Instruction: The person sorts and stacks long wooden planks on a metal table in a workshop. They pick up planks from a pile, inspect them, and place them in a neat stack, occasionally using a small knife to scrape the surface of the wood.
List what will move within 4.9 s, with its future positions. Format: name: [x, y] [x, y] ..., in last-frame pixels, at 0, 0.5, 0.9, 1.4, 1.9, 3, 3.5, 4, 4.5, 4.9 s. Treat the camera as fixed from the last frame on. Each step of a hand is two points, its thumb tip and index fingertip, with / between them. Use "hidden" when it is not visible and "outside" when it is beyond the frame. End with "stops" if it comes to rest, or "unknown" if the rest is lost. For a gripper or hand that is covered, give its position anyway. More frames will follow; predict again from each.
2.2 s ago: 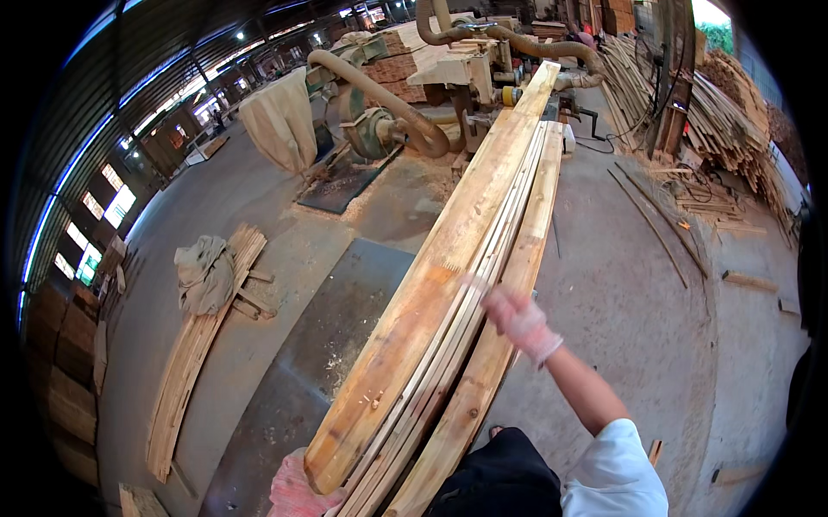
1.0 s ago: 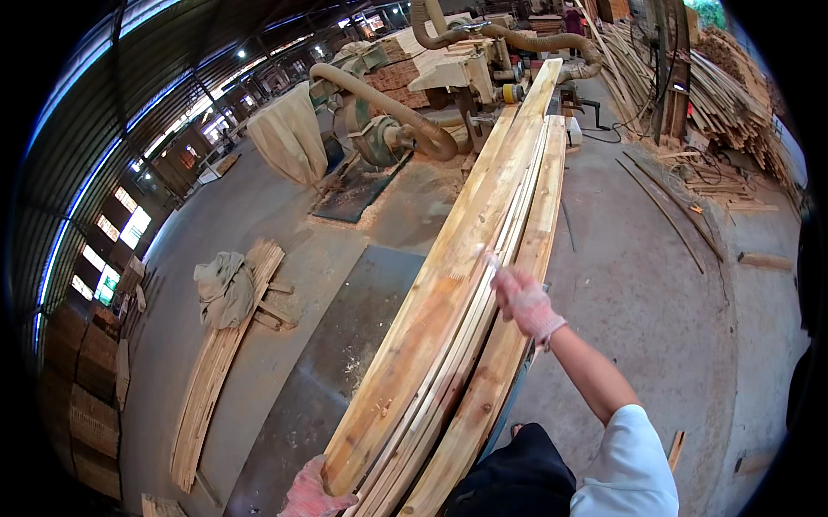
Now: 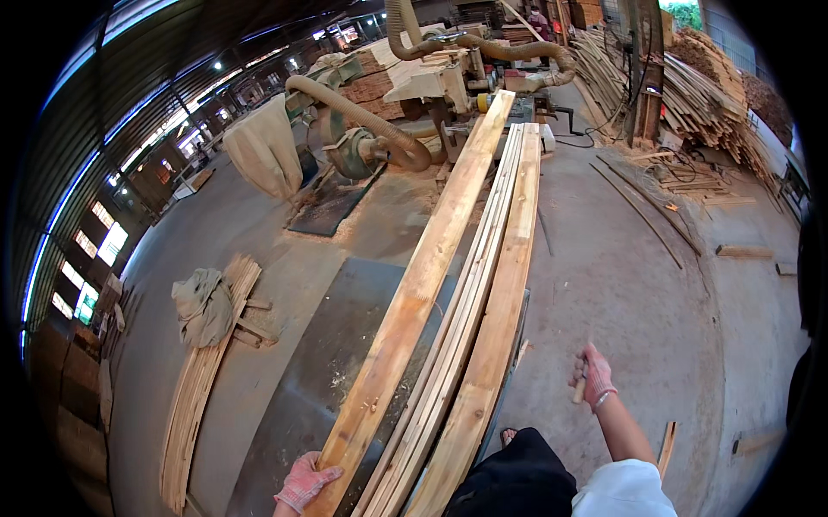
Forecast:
small curved knife with wooden handle: [581, 379] [561, 387] [557, 390] [579, 392] hidden outside [270, 498] outside stops
long wooden plank: [418, 287] [418, 289] [402, 312] outside stops
bundle of long wooden planks: [442, 362] [442, 362] [442, 362] [438, 377] [380, 474] outside outside outside outside outside
left hand: [338, 470]/[331, 462] [323, 465]/[321, 468] [337, 468]/[329, 468] [383, 449]/[372, 453] [404, 408]/[400, 421] outside outside outside outside outside
right hand: [586, 343]/[581, 357] [563, 356]/[554, 366] [555, 372]/[549, 381] [578, 378]/[574, 386] [573, 338]/[570, 342] outside [283, 480]/[276, 469] outside outside outside

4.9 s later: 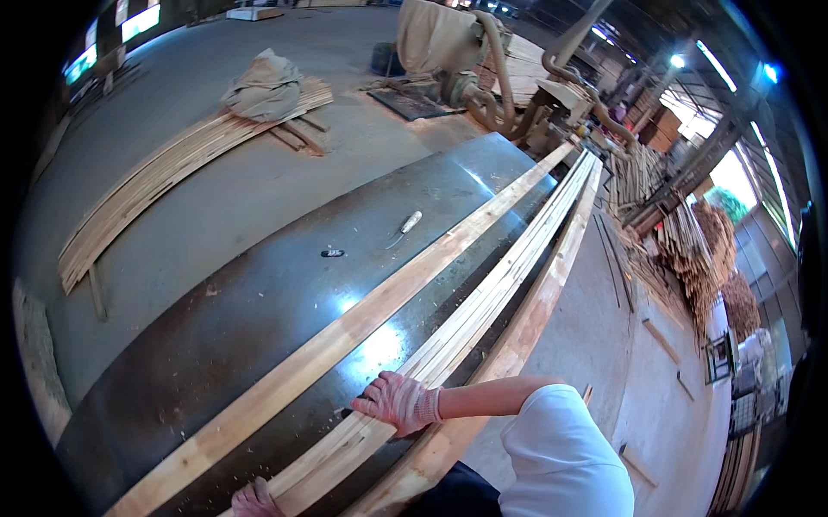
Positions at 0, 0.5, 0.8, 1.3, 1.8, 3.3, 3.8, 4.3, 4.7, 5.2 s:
long wooden plank: [330, 345] [330, 345] [330, 345] [330, 345] [246, 424] [322, 430] [322, 430] [321, 429] [339, 425] [338, 425]
bundle of long wooden planks: [356, 437] [339, 420] [322, 422] [332, 477] [394, 436] stops
left hand: outside/[254, 477] [260, 504]/[235, 458] [240, 473]/[227, 462] [277, 509]/[263, 496] [274, 487]/[245, 467] [251, 502]/[232, 487] [260, 491]/[238, 475] [254, 502]/[229, 485] [296, 482]/[268, 453] [300, 465]/[282, 455]
right hand: [397, 432]/[355, 399] [353, 418]/[339, 388] [314, 405]/[343, 391] [344, 438]/[379, 428] [345, 398]/[331, 371] [355, 410]/[346, 407] [376, 395]/[367, 395] [362, 403]/[357, 398] [381, 400]/[368, 397] [367, 407]/[360, 397]

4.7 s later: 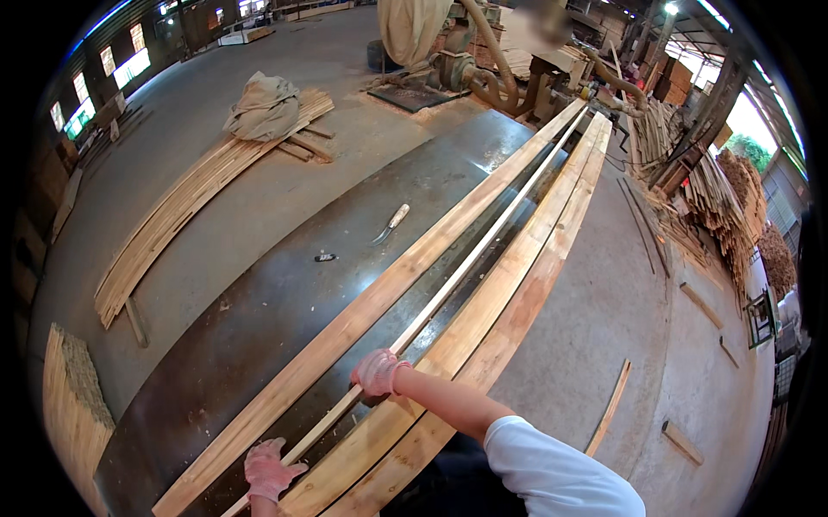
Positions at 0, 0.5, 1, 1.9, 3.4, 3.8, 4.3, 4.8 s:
long wooden plank: [336, 412] [335, 415] [332, 413] [307, 411] [312, 415] [339, 401] stops
long wooden plank: [440, 237] [440, 237] [440, 237] [270, 385] [268, 390] [267, 401] [309, 400] [332, 384]
left hand: [304, 467]/[280, 442] [309, 452]/[294, 444] [312, 449]/[294, 439] [318, 433]/[311, 429] [319, 434]/[308, 430] [319, 431]/[293, 400] [331, 429]/[296, 397] [310, 450]/[267, 417]
right hand: [377, 388]/[366, 386] [363, 395]/[359, 386] [368, 392]/[366, 384] [376, 327]/[367, 305] [373, 317]/[366, 285] [314, 376]/[305, 348] [334, 390]/[335, 383] [351, 372]/[345, 366]

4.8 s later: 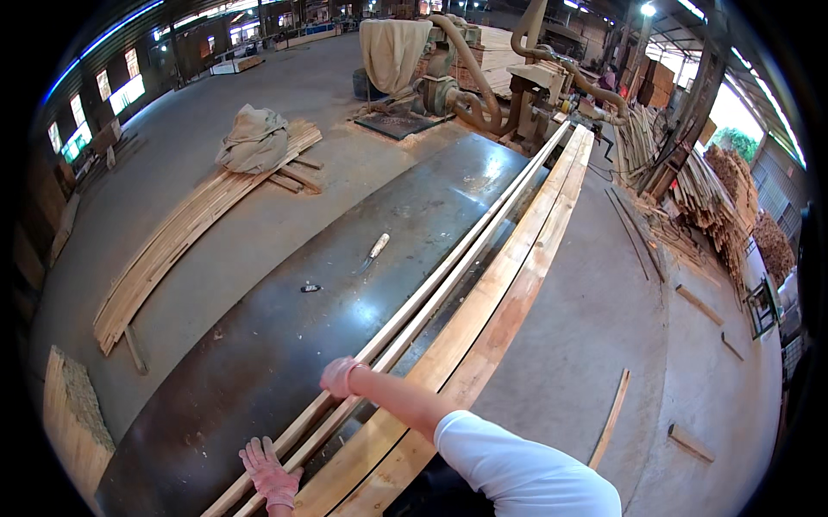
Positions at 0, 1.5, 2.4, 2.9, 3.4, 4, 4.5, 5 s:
long wooden plank: [320, 406] [324, 406] [333, 399] [333, 400] [332, 401] [329, 401] [329, 408] [338, 414]
left hand: [304, 470]/[262, 438] [295, 474]/[266, 439] [313, 451]/[288, 434] [314, 451]/[288, 434] [314, 453]/[287, 436] [314, 455]/[285, 437] [313, 455]/[287, 439] [317, 455]/[294, 441]
right hand: [340, 395]/[334, 390] [370, 381]/[361, 378] [373, 383]/[364, 377] [372, 382]/[365, 377] [373, 384]/[363, 378] [374, 384]/[367, 382] [372, 383]/[367, 380] [371, 383]/[362, 377]

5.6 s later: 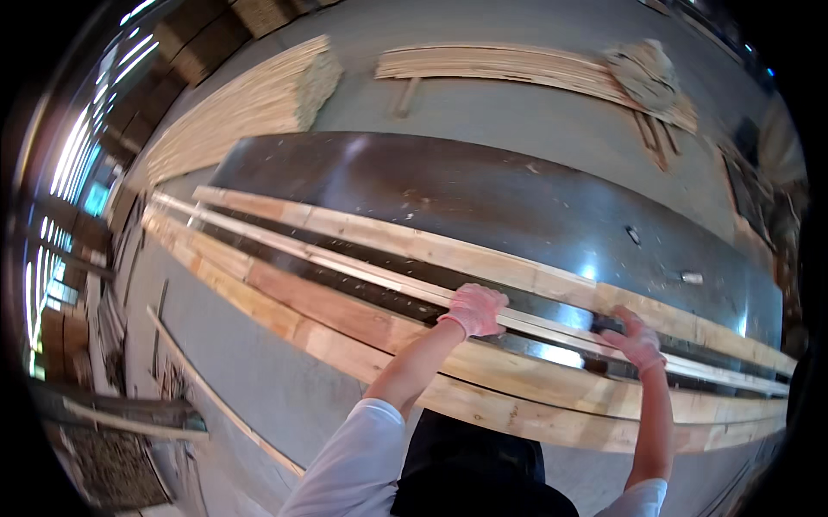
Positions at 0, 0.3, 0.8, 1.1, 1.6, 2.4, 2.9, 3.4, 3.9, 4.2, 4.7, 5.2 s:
long wooden plank: [511, 323] [501, 321] [491, 318] [495, 317] [542, 367] stops
long wooden plank: [515, 315] [507, 313] [497, 309] [501, 309] [552, 344] stops
long wooden plank: [530, 277] [501, 269] [487, 264] [497, 268] [460, 258] [359, 229] [366, 210] [467, 131] [518, 166] [531, 170] [553, 173] [566, 185]
left hand: [498, 333]/[496, 306] [498, 332]/[492, 305] [497, 330]/[489, 301] [493, 332]/[491, 299] [447, 255]/[455, 234] [363, 232]/[366, 228] [341, 209]/[346, 207] [379, 142]/[387, 138] [399, 163]/[406, 161] [409, 161]/[413, 148] [431, 176]/[431, 143] [496, 188]/[489, 153]
right hand: [600, 342]/[613, 315] [659, 336]/[675, 296] [671, 343]/[686, 296] [654, 340]/[670, 288] [590, 317]/[606, 278] [536, 281]/[549, 269] [590, 265]/[598, 247] [610, 181]/[624, 177] [593, 210]/[601, 207] [586, 206]/[600, 192] [574, 217]/[591, 192] [522, 353]/[541, 328]

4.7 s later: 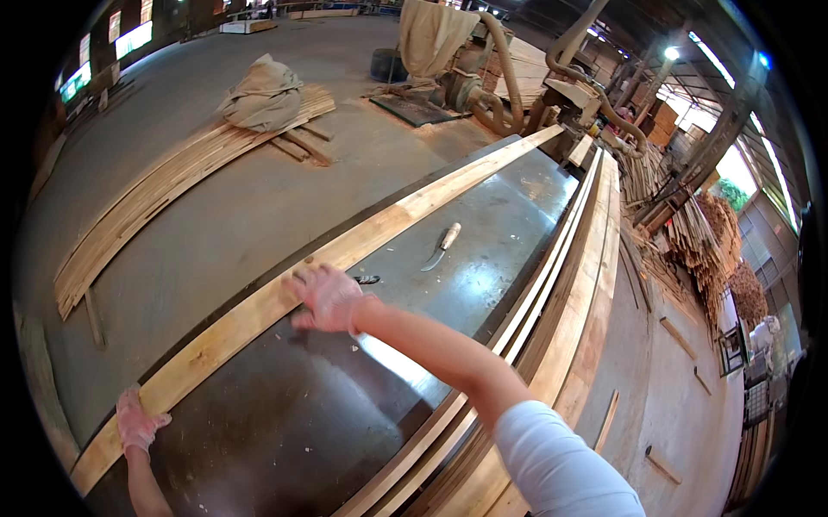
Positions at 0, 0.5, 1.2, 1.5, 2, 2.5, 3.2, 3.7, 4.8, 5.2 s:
long wooden plank: [448, 442] [448, 442] [386, 454] [378, 456] [371, 448] [374, 446] [366, 448] [366, 450] [368, 447] [364, 457]
long wooden plank: [433, 429] [433, 429] [382, 445] [374, 449] [370, 448] [373, 446] [366, 445] [368, 447] [371, 443] [364, 454]
long wooden plank: [239, 326] [263, 310] [252, 323] stops
left hand: [165, 423]/[132, 387] [215, 377]/[175, 347] outside/[350, 476] [383, 510]/[334, 480] [376, 495]/[336, 481] [370, 495]/[334, 470] [367, 495]/[321, 470] [367, 495]/[321, 472] [363, 495]/[319, 473] [373, 496]/[328, 470]
right hand: [302, 329]/[291, 283] [432, 495]/[411, 462] [417, 439]/[404, 401] [423, 452]/[402, 408] [427, 439]/[414, 405] [428, 441]/[417, 409] [422, 444]/[406, 412] [419, 444]/[406, 411] [423, 446]/[409, 413] [426, 447]/[415, 416]

